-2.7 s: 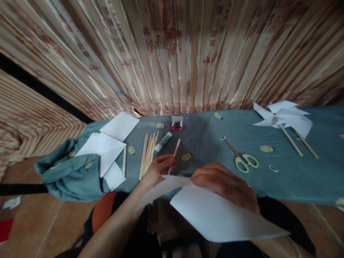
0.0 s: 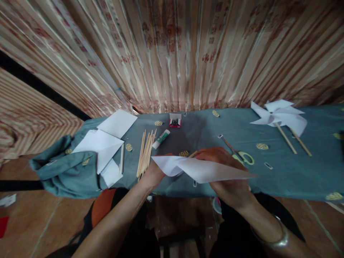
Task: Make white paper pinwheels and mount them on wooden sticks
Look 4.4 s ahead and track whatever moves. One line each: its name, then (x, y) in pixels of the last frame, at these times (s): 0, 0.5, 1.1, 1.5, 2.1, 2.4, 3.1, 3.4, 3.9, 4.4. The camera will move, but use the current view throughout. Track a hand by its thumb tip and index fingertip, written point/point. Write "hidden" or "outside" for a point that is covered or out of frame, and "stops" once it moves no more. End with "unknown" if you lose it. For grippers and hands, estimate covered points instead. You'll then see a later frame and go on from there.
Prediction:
white paper pinwheel: (188, 167) (185, 155) (178, 161) (179, 175) (179, 180) (179, 180) (178, 179) (180, 179) (179, 179) (181, 178)
wooden stick: hidden (157, 184) (159, 196) (164, 215) (167, 223) (168, 225) (168, 221) (170, 215) (170, 212) (172, 209)
left hand: (180, 168)/(177, 165) (177, 168)/(177, 167) (175, 177)/(174, 175) (175, 189)/(177, 187) (176, 197)/(178, 196) (176, 197)/(178, 195) (173, 213)/(179, 209) (173, 212)/(179, 208) stops
right hand: (200, 166)/(195, 160) (190, 157)/(189, 155) (179, 165)/(182, 161) (180, 176)/(184, 172) (182, 181)/(185, 179) (181, 181)/(185, 178) (181, 180)/(184, 176) (182, 180)/(185, 177) (183, 180)/(185, 178) (184, 179)/(187, 174)

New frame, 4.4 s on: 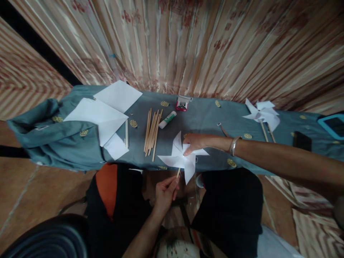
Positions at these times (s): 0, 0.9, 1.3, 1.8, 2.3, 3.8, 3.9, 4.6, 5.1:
wooden stick: (177, 178) (179, 186) (176, 177) (176, 178) (175, 183) hidden (173, 183) (179, 184) (178, 185)

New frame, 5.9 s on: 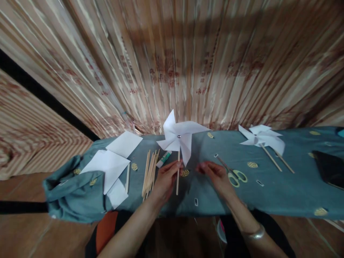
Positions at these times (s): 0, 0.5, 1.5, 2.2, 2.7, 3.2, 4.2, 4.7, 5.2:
white paper pinwheel: (179, 136) (183, 139) (188, 144) stops
wooden stick: (178, 168) (182, 165) (187, 170) (186, 173) (187, 171) (186, 169) (187, 173) (187, 173) (186, 171)
left hand: (183, 164)/(182, 162) (186, 161)/(186, 160) (191, 172)/(189, 170) stops
right hand: (201, 163)/(198, 168) (178, 176)/(182, 184) (196, 158)/(197, 161) (218, 150)/(217, 157) (210, 152)/(210, 154) (202, 155)/(203, 160) (193, 161)/(192, 166) (214, 148)/(213, 146) (202, 155)/(203, 157)

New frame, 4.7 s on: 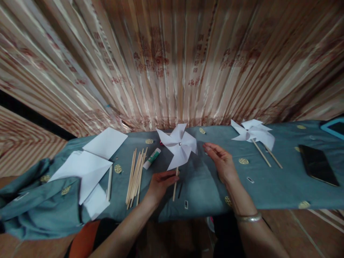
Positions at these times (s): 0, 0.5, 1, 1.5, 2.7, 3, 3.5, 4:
right hand: (205, 148)/(205, 145) (192, 155)/(193, 156) (188, 159)/(189, 165) (182, 163)/(181, 170) (196, 154)/(197, 154) (193, 156)/(195, 155) (189, 159)/(190, 161) (183, 164)/(184, 166)

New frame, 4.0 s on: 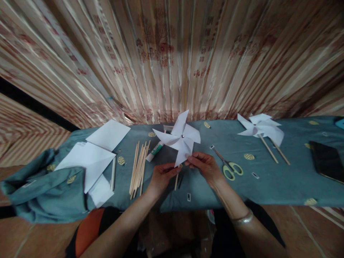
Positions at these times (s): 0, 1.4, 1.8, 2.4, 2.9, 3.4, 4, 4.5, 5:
wooden stick: (177, 175) (180, 169) (179, 168) (179, 167) (178, 177) (178, 173) (179, 173) (177, 167) (178, 166)
right hand: (187, 158)/(188, 160) (204, 149)/(204, 150) (200, 151)/(201, 150) (195, 156)/(196, 157) (189, 160)/(188, 161) (199, 155)/(199, 161) (206, 147)/(208, 147) (198, 153)/(199, 156) (187, 162)/(188, 162)

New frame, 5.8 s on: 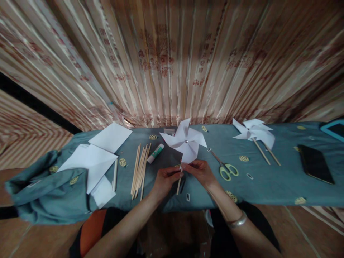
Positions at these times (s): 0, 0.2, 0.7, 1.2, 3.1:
white paper pinwheel: (186, 141) (183, 139) (184, 140) (185, 143) (247, 130)
wooden stick: (181, 175) (180, 176) (181, 177) (184, 180) (260, 154)
left hand: (185, 174)/(183, 169) (184, 172)/(183, 167) (186, 174)/(186, 168) (186, 179)/(186, 167) (179, 186)/(179, 174)
right hand: (181, 165)/(181, 166) (180, 167)/(181, 170) (180, 169)/(180, 171) (183, 171)/(184, 174) (253, 145)/(255, 150)

